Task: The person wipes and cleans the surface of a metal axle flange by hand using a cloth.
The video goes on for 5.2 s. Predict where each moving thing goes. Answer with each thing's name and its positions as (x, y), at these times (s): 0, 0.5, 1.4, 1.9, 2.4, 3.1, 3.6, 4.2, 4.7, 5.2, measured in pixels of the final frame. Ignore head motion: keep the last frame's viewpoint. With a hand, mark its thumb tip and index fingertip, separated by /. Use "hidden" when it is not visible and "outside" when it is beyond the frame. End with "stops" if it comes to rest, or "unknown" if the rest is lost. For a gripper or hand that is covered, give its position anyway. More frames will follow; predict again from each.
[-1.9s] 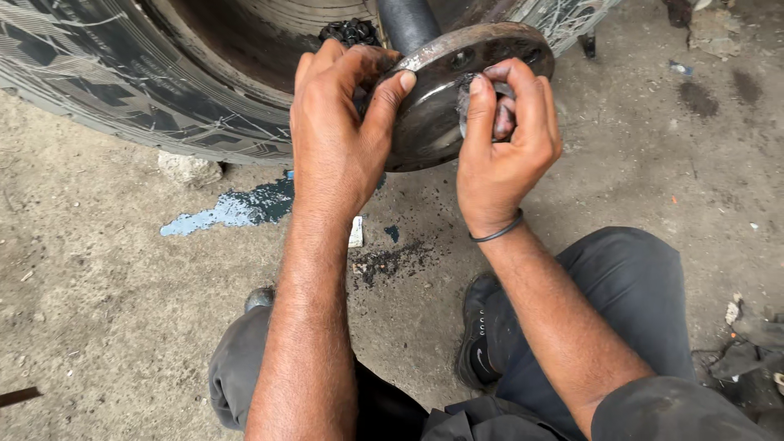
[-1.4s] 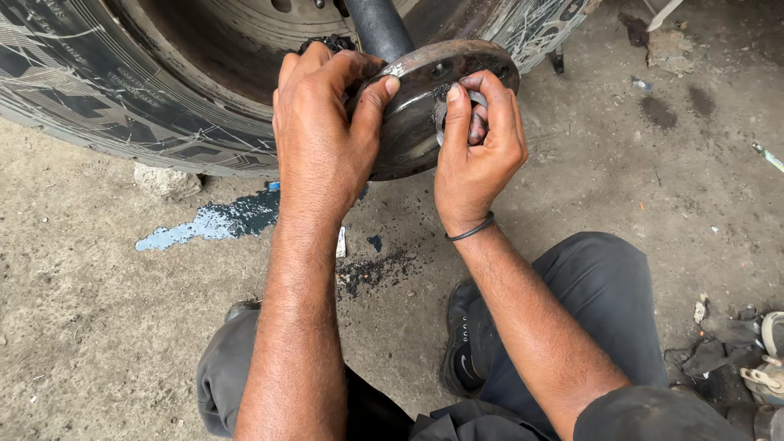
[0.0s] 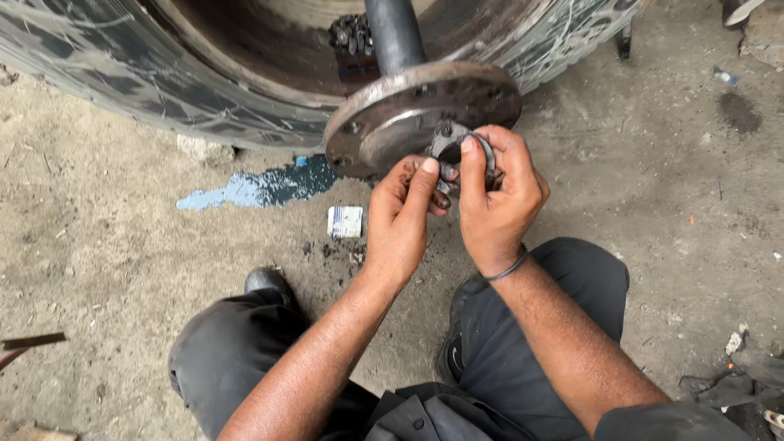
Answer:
flat metal ring with a tab: (461, 157) (456, 155) (413, 145) (408, 148) (426, 149) (396, 154) (397, 156) (435, 142) (463, 140) (447, 150)
left hand: (428, 166)/(447, 180) (430, 157)/(447, 175) (404, 158)/(425, 172) (403, 160)/(429, 174) (411, 162)/(431, 173) (392, 165)/(415, 178) (397, 163)/(423, 174) (419, 152)/(443, 173) (368, 148)/(366, 176) (356, 111)/(347, 107)
right hand: (470, 142)/(476, 138) (471, 130)/(463, 141) (430, 130)/(432, 134) (426, 133)/(425, 139) (428, 136)/(426, 148) (406, 141)/(407, 146) (412, 143)/(414, 148) (432, 137)/(432, 143) (473, 119)/(471, 120) (460, 118)/(452, 122)

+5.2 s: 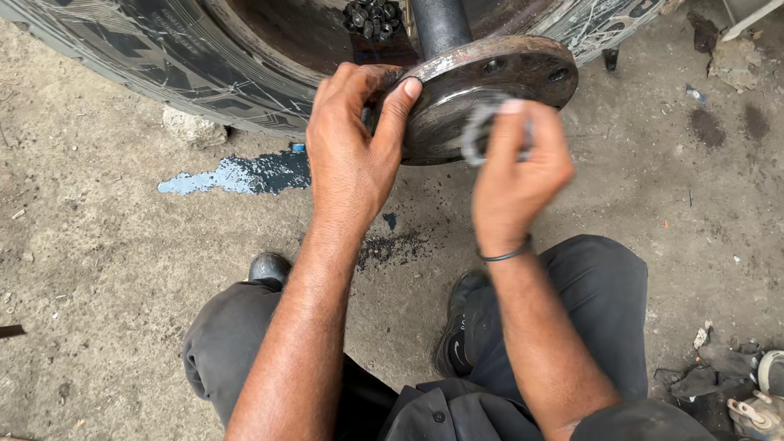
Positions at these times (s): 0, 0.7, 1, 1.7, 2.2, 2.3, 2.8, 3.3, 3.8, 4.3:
flat metal ring with a tab: (491, 131) (534, 129) (525, 134) (547, 132) (557, 111) (550, 94) (520, 82) (549, 104) (516, 91) (523, 139)
left hand: (412, 83)/(394, 80) (409, 74)/(394, 82) (402, 72)/(391, 77) (396, 81)/(387, 87) (400, 77)/(388, 79) (400, 75)/(389, 81) (402, 76)/(393, 84) (406, 76)/(394, 87) (413, 78)/(400, 85) (388, 78)/(374, 96)
right hand: (510, 99)/(498, 104) (557, 110)/(537, 116) (544, 113)/(526, 122) (562, 107)/(556, 104) (580, 88)/(582, 86) (568, 72)/(571, 69) (527, 63)/(534, 63) (557, 66)/(566, 64) (520, 73)/(533, 70) (535, 120)/(534, 124)

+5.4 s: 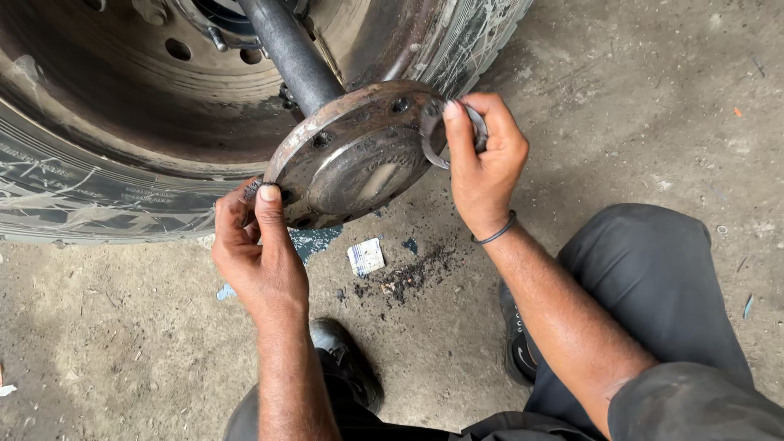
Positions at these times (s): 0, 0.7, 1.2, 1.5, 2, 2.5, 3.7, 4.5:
metal axle shaft with round flange: (358, 149) (352, 145) (352, 141) (347, 143) (337, 147) (329, 140) (293, 180) (296, 186)
flat metal ring with a tab: (450, 135) (428, 128) (446, 141) (417, 125) (436, 127) (442, 132) (351, 189) hidden
left hand: (266, 189)/(270, 186) (266, 188)/(271, 187) (263, 182)/(266, 179) (263, 181)/(267, 179) (278, 156)/(263, 158) (402, 26)/(360, 13) (259, 165)/(243, 165) (256, 163)/(246, 161)
right hand: (453, 99)/(456, 105) (434, 109)/(439, 110) (446, 121)/(452, 121) (419, 101)/(428, 99) (433, 98)/(438, 99) (445, 104)/(444, 110) (318, 164)/(324, 158) (337, 199)/(339, 195)

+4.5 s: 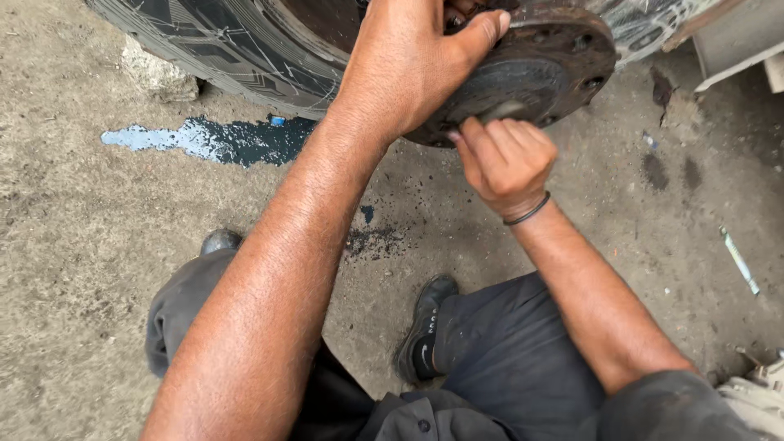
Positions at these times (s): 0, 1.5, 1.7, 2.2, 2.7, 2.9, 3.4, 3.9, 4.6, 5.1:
metal axle shaft with round flange: (505, 71) (510, 71) (514, 66) (509, 66) (515, 64) (510, 66) (503, 70) (534, 66) (538, 75) (511, 73)
flat metal ring with a tab: hidden hidden hidden hidden (516, 115) (536, 111) (549, 108) (529, 117) (536, 134) (544, 123)
left hand: (504, 20)/(477, 13) (506, 20)/(468, 13) (503, 16)/(476, 10) outside/(484, 6) outside/(477, 18) outside/(477, 13) (484, 13)/(462, 3) (500, 13)/(479, 11) (498, 17)/(481, 17) (430, 45)/(420, 48)
right hand: (481, 115)/(492, 112) (471, 110)/(478, 107) (484, 93)/(486, 93) (455, 103)/(464, 99) (503, 75)/(511, 82) (527, 62)/(528, 72) (576, 88)/(560, 98) (558, 100)/(541, 104) (561, 121)/(542, 131) (569, 111)/(548, 118)

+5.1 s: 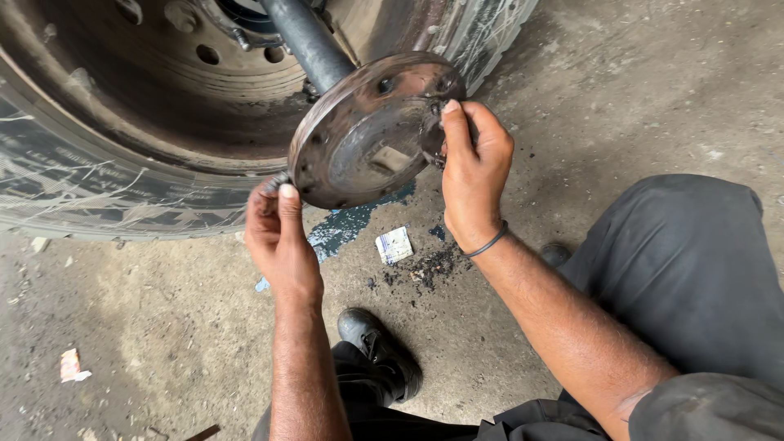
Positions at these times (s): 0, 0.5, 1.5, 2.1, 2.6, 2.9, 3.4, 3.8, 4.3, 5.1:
metal axle shaft with round flange: (375, 127) (374, 129) (370, 133) (373, 134) (368, 137) (366, 133) (366, 135) (358, 138) (352, 147) (358, 140)
flat metal ring with a tab: (439, 135) (397, 143) (372, 183) (373, 152) (389, 123) (422, 105) (397, 98) (413, 60) (364, 56) (418, 43)
left hand: (286, 185)/(292, 180) (299, 168)/(298, 160) (309, 158)/(306, 155) (302, 166)/(300, 161) (300, 166)/(296, 165) (307, 165)/(297, 160) (305, 167)/(300, 159) (305, 167)/(300, 158) (302, 169)/(295, 163) (305, 168)/(293, 164)
right hand: (451, 109)/(440, 126) (407, 112)/(401, 119) (359, 149)/(361, 154) (375, 112)/(375, 111) (373, 119)/(371, 115) (408, 84)/(407, 83) (409, 70)/(407, 71) (403, 25)/(409, 14) (349, 47)/(358, 43) (387, 39)/(394, 36)

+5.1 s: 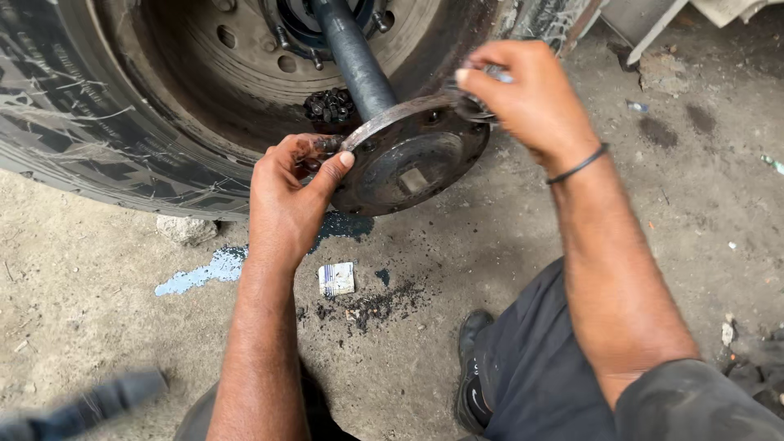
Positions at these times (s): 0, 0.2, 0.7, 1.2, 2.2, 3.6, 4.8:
metal axle shaft with round flange: (405, 149) (411, 147) (431, 157) (422, 165) (390, 170) (425, 146) (420, 152)
flat metal ring with a tab: (479, 92) (496, 116) (485, 174) (484, 169) (492, 139) (485, 137) (470, 142)
left hand: (350, 157)/(335, 151) (349, 156)/(337, 151) (382, 157)/(367, 137) (380, 155)/(360, 145) (331, 209)/(321, 199) (362, 158)/(350, 163) (365, 158)/(351, 161)
right hand: (458, 79)/(460, 80) (490, 98)/(484, 104) (479, 159)/(488, 172) (485, 147)/(478, 151) (495, 129)/(488, 133) (488, 112)/(496, 109) (458, 122)/(465, 116)

